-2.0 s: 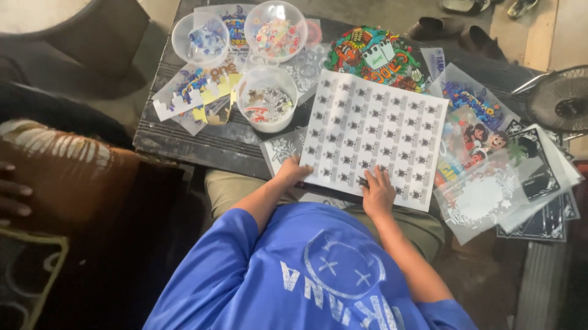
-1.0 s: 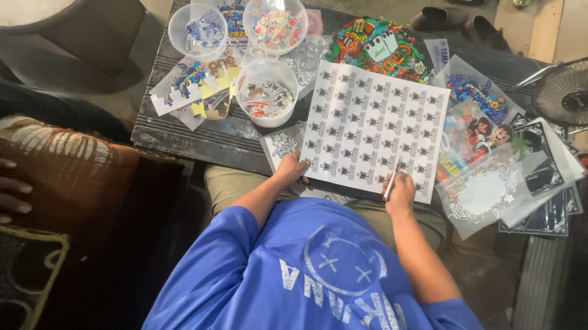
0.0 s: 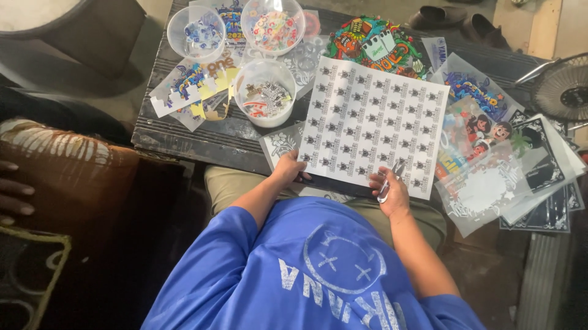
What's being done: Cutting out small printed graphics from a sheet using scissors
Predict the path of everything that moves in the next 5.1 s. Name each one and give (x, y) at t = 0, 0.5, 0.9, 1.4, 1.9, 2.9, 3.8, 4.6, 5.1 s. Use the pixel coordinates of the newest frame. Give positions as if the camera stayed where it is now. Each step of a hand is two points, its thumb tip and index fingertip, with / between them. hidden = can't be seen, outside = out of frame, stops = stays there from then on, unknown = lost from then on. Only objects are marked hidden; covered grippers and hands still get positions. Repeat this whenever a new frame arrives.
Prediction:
white sheet of small printed black graphics: (375, 127) (375, 128) (375, 128) (376, 126) (383, 124) (384, 118) (386, 119) (385, 117) (382, 114)
small metal snip scissors: (389, 182) (387, 183) (387, 183) (374, 182) (366, 186) (362, 191) (354, 194) (354, 188) (461, 102)
left hand: (307, 164)/(308, 158) (307, 164)/(307, 159) (308, 163)/(308, 158) (308, 163)/(307, 157) (324, 169)/(323, 157) (333, 156)/(331, 152) (339, 165)/(337, 160) (332, 167)/(331, 160) (445, 223)/(435, 206)
right hand: (389, 172)/(381, 168) (388, 173)/(380, 170) (388, 172)/(380, 169) (368, 176)/(363, 173) (363, 177)/(356, 164) (364, 177)/(348, 178) (354, 181)/(342, 184) (345, 195)/(345, 200) (498, 92)/(482, 92)

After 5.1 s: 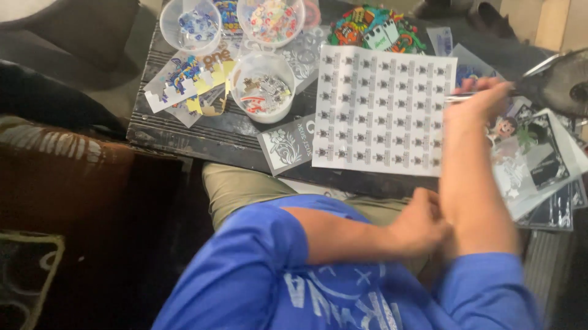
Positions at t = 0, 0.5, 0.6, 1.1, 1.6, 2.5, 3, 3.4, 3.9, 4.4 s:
small metal snip scissors: (467, 95) (507, 79) (508, 82) (480, 107) (356, 188) (343, 191) (344, 186) stops
left hand: (448, 223)/(437, 205) (471, 260)/(461, 224) (471, 264)/(470, 264) (418, 202)/(418, 200) (320, 158)/(307, 149) (325, 159)/(321, 154) (328, 162)/(324, 159) (336, 166)/(333, 161) (337, 166)/(335, 161) (334, 158)/(329, 153)
right hand: (506, 86)/(489, 86) (564, 72)/(554, 62) (560, 76)/(554, 67) (524, 94)/(504, 90) (355, 176)/(345, 178) (342, 179)/(333, 185) (342, 176)/(333, 182) (341, 174)/(333, 180) stops

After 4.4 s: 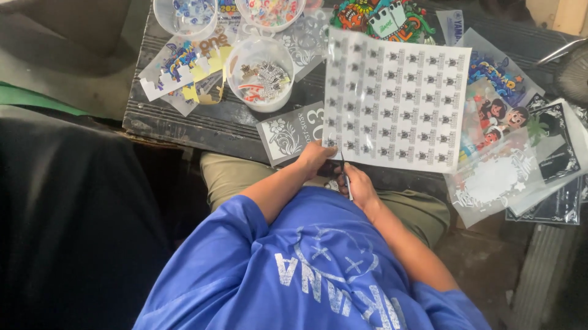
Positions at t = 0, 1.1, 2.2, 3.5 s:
right hand: (345, 164)/(336, 172) (347, 163)/(340, 183) (350, 164)/(338, 174) (348, 163)/(342, 184)

